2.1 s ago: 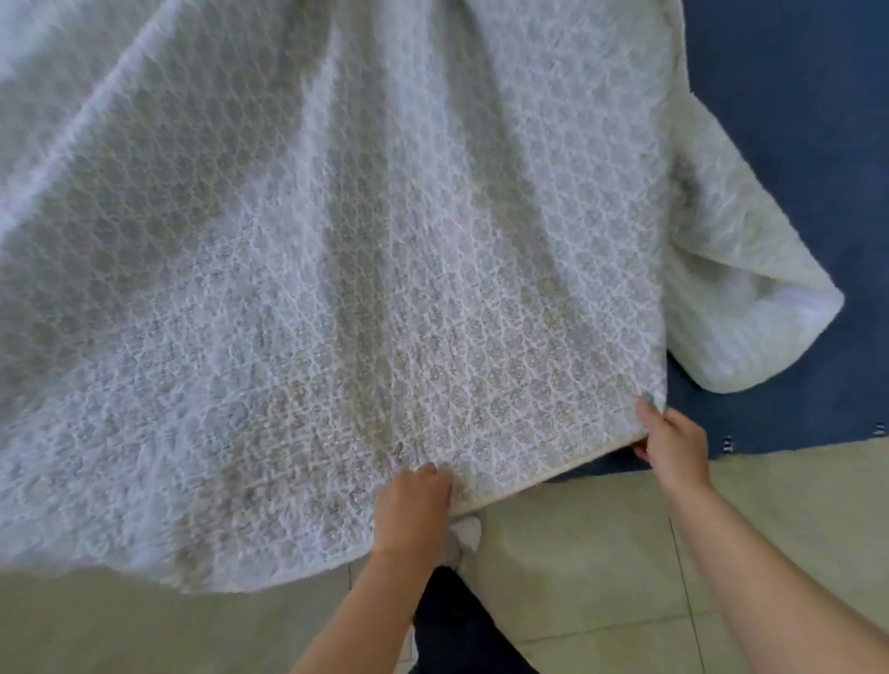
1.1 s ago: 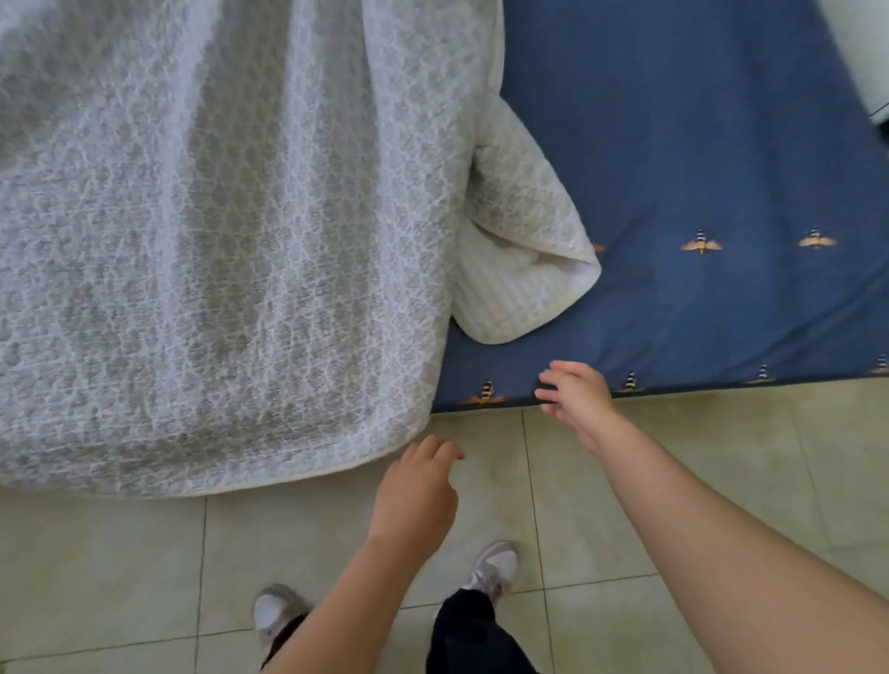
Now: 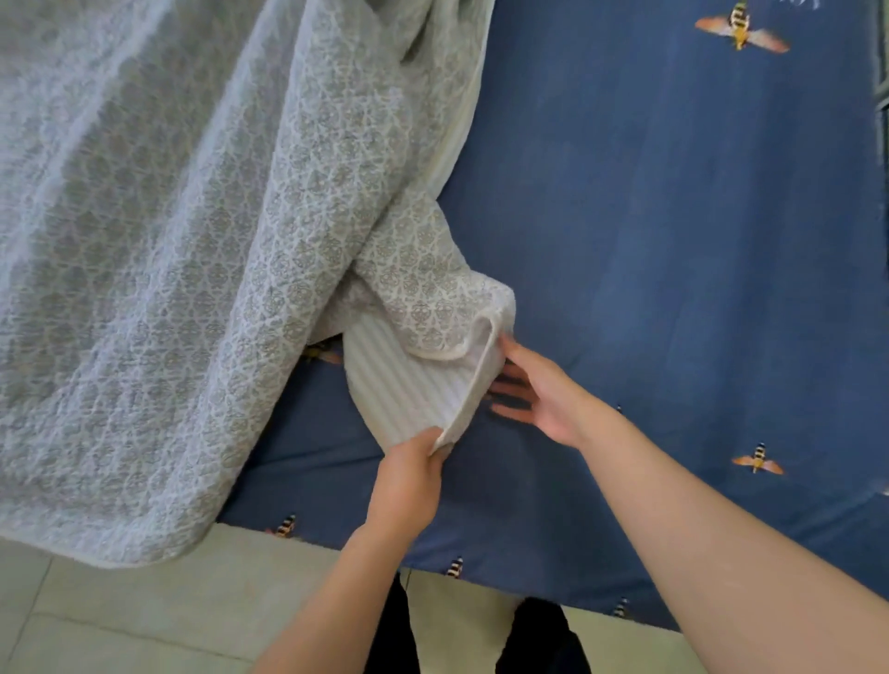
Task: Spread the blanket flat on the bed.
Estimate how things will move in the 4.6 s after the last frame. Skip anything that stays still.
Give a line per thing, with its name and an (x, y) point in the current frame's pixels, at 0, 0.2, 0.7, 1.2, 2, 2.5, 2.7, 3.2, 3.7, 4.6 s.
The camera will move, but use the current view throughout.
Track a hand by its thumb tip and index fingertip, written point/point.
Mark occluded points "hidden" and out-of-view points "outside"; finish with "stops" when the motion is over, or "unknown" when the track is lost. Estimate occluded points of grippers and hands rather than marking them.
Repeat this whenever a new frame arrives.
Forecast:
light grey quilted blanket: (208, 250) (277, 259) (507, 316) (594, 443) (706, 546) (657, 495) (749, 532) (814, 544) (742, 501) (801, 381)
left hand: (438, 444)/(446, 455) (565, 488)/(582, 503) (666, 513)/(627, 495) (639, 595)/(625, 583) outside outside outside outside outside outside
right hand: (488, 334)/(481, 351) (533, 419)/(535, 400) (848, 530)/(799, 491) outside outside outside outside outside outside outside

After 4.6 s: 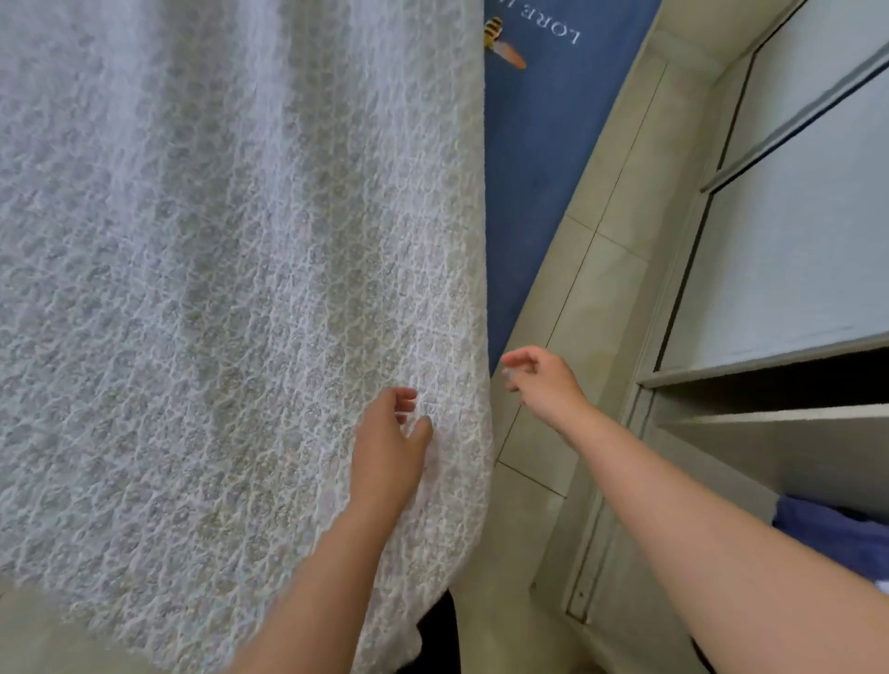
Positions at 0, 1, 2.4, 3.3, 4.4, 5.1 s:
light grey quilted blanket: (243, 306) (224, 141) (384, 141) outside outside outside
left hand: (425, 412)/(418, 391) (306, 270)/(302, 243) (572, 300)/(577, 290) (603, 107)/(598, 104) (470, 13)/(479, 2) outside
right hand: (512, 367)/(502, 360) (393, 61)/(400, 50) (607, 165)/(599, 171) (626, 69)/(610, 71) outside outside

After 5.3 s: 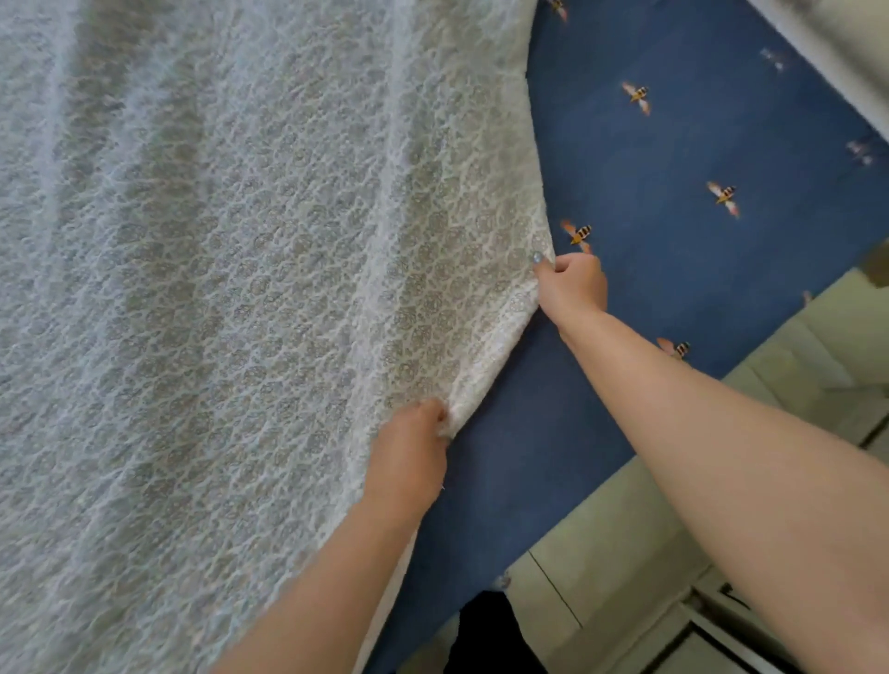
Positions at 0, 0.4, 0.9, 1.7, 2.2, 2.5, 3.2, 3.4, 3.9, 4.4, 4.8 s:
light grey quilted blanket: (250, 299) (342, 288) (59, 178) (11, 282) (180, 212) (401, 205) (778, 79) (778, 79) (651, 9) (456, 52) (382, 80)
left hand: (430, 430)/(441, 422) (486, 440)/(484, 432) (233, 351)/(242, 353) (302, 350)/(225, 299) (354, 355)/(360, 354) (600, 403)/(601, 398) (718, 313)/(705, 291) (737, 217)/(757, 168) (679, 110)/(658, 125) (471, 140)/(473, 137) (365, 197)/(358, 195)
right hand: (545, 256)/(559, 283) (600, 283)/(596, 314) (360, 134)/(387, 149) (347, 215)/(365, 224) (487, 178)/(504, 178) (694, 188)/(689, 188) (807, 288)/(800, 283) (806, 240)/(795, 235) (706, 154)/(686, 131) (635, 123)/(626, 116) (501, 100)/(502, 107)

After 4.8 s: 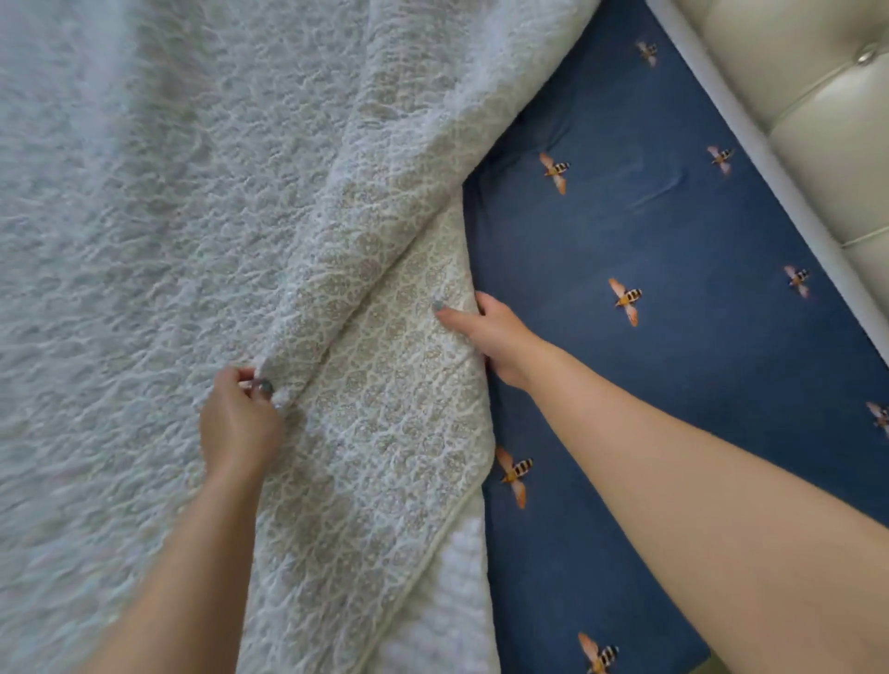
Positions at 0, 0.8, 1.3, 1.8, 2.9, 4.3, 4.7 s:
light grey quilted blanket: (250, 313) (261, 297) outside outside (811, 353) (748, 406) (654, 421)
left hand: (252, 386)/(250, 375) (312, 384)/(322, 381) outside (265, 503)/(266, 505) (832, 561)/(817, 537) (858, 662)/outside outside/(692, 666)
right hand: (432, 307)/(445, 297) (512, 351)/(490, 390) (262, 347)/(333, 273) (449, 235)/(457, 247) outside outside outside/(803, 571)

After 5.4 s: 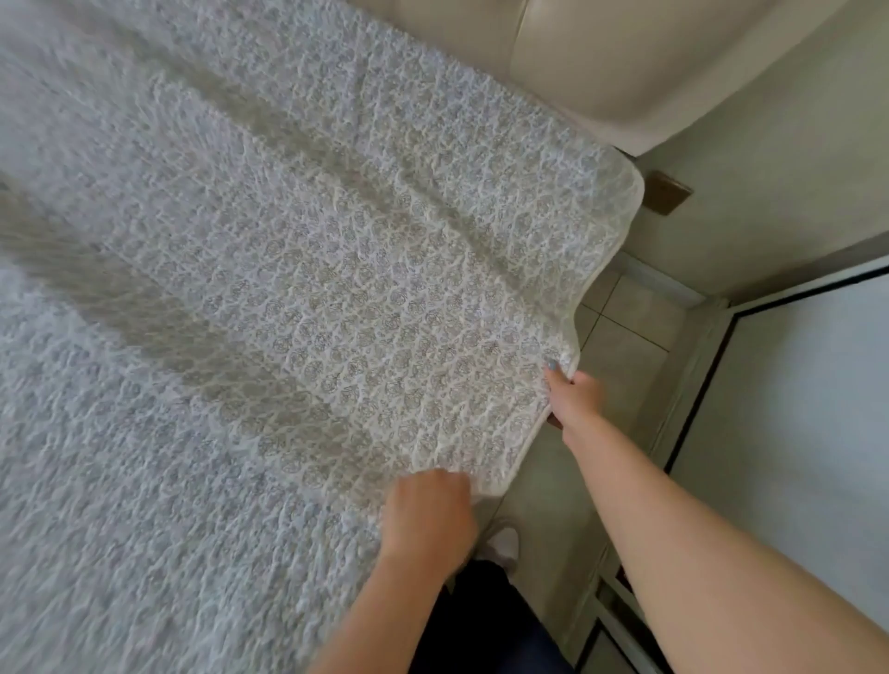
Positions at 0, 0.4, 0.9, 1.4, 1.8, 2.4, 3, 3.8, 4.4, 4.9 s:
light grey quilted blanket: (271, 299) (266, 328) (238, 392) (179, 349) (111, 241) (92, 248) (88, 224) (103, 143) (84, 107) (215, 192)
left hand: (445, 487)/(458, 491) (446, 603)/(406, 521) (356, 559)/(365, 529) (336, 475)/(318, 473) (150, 279)/(91, 302) (87, 298)/(90, 306) (83, 378)/(61, 386) (111, 154)/(85, 139) (109, 157)/(83, 139) (121, 145)/(93, 134)
right hand: (546, 363)/(547, 389) (473, 395)/(499, 406) (426, 471)/(468, 462) (411, 448)/(439, 473) (238, 213)/(234, 193) (208, 218)/(209, 213) (142, 166)/(128, 116) outside (109, 3)/outside (239, 46)/(235, 11)

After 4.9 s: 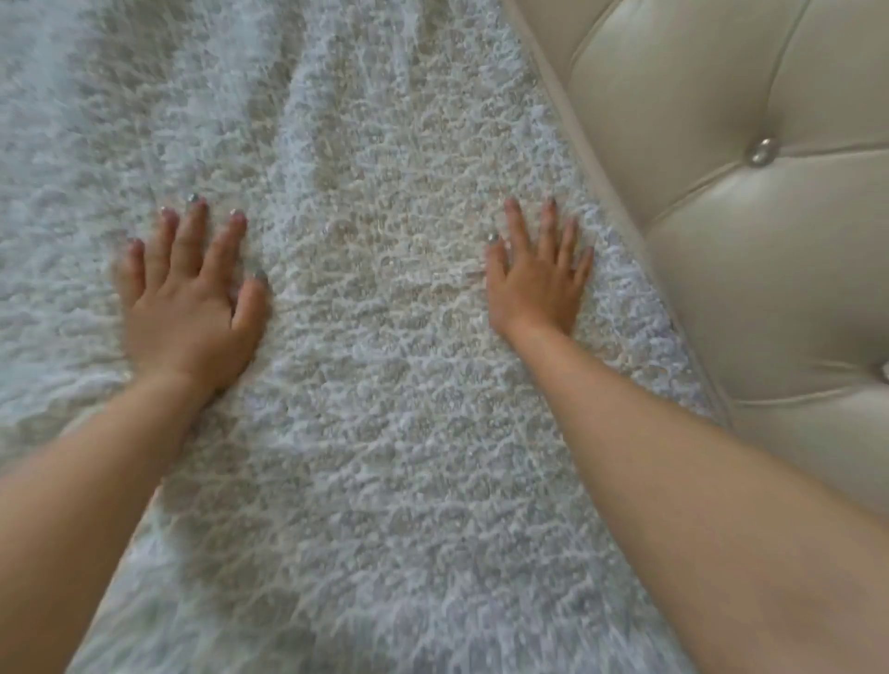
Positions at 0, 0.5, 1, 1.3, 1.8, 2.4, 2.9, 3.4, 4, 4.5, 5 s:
light grey quilted blanket: (326, 341) (215, 664) outside outside hidden hidden outside outside outside stops
left hand: (257, 271)/(233, 216) outside outside outside unknown
right hand: (497, 240)/(520, 198) outside/(319, 622) outside outside unknown

